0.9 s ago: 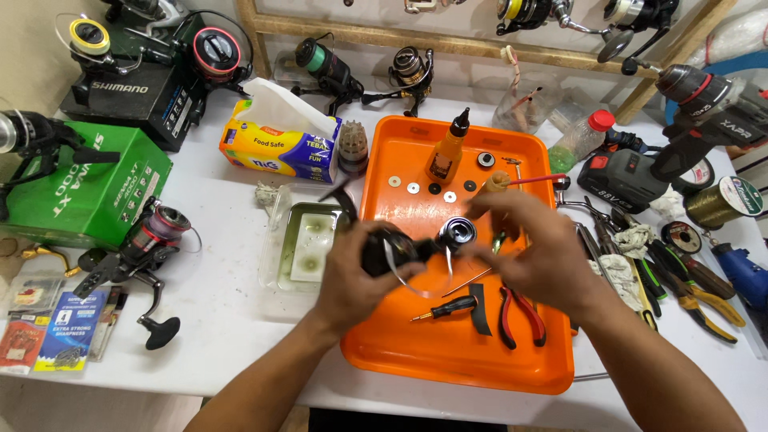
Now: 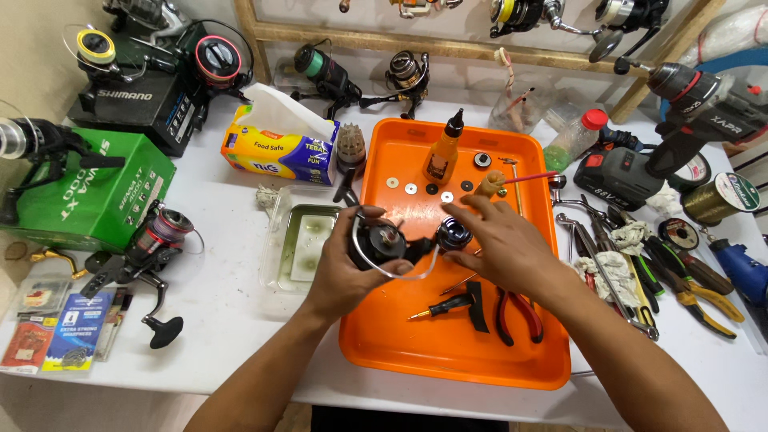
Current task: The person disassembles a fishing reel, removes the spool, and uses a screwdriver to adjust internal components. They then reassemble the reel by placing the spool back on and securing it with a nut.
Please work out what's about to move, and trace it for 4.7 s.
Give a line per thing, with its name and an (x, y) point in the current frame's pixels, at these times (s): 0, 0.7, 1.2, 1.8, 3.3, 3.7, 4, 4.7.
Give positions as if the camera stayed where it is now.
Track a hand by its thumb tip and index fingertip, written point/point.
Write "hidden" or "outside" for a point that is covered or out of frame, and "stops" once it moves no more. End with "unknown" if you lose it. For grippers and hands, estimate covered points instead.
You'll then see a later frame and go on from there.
black spinning reel body: (383, 242) (404, 270) (399, 265) (400, 271) (330, 216) (341, 224) (353, 230) (360, 238)
spool with blue line: (454, 233) (466, 236) (430, 251) (440, 263) (316, 199) (344, 208) (356, 224) (370, 239)
pale drag washer: (392, 182) (392, 182) (392, 182) (392, 182) (392, 182) (392, 182) (392, 182) (409, 202)
left hand: (411, 272)/(381, 215) (439, 302)/(389, 221) (434, 293)/(386, 217) (434, 304)/(409, 241) (349, 218)/(327, 180) (381, 245)/(337, 193) (382, 250)/(334, 200) (392, 257)/(359, 215)
right hand: (451, 255)/(447, 206) (488, 199)/(460, 203) (446, 233)/(432, 212) (457, 285)/(432, 232) (439, 244)/(430, 209) (454, 214)/(454, 201) (441, 219)/(437, 193) (394, 185)/(398, 179)

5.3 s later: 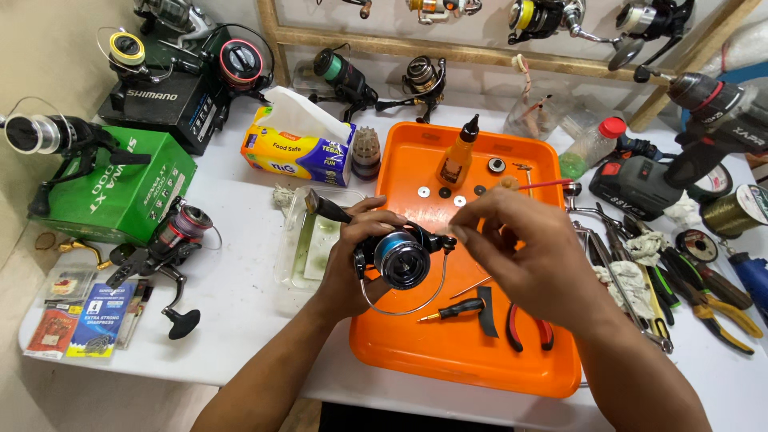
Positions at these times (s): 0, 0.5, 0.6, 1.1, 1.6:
pale drag washer: (445, 230) (421, 268) stops
right hand: (461, 233)/(457, 227) (434, 264)/(430, 261) (429, 260)/(427, 256) (434, 261)/(427, 261) (434, 268)/(433, 265)

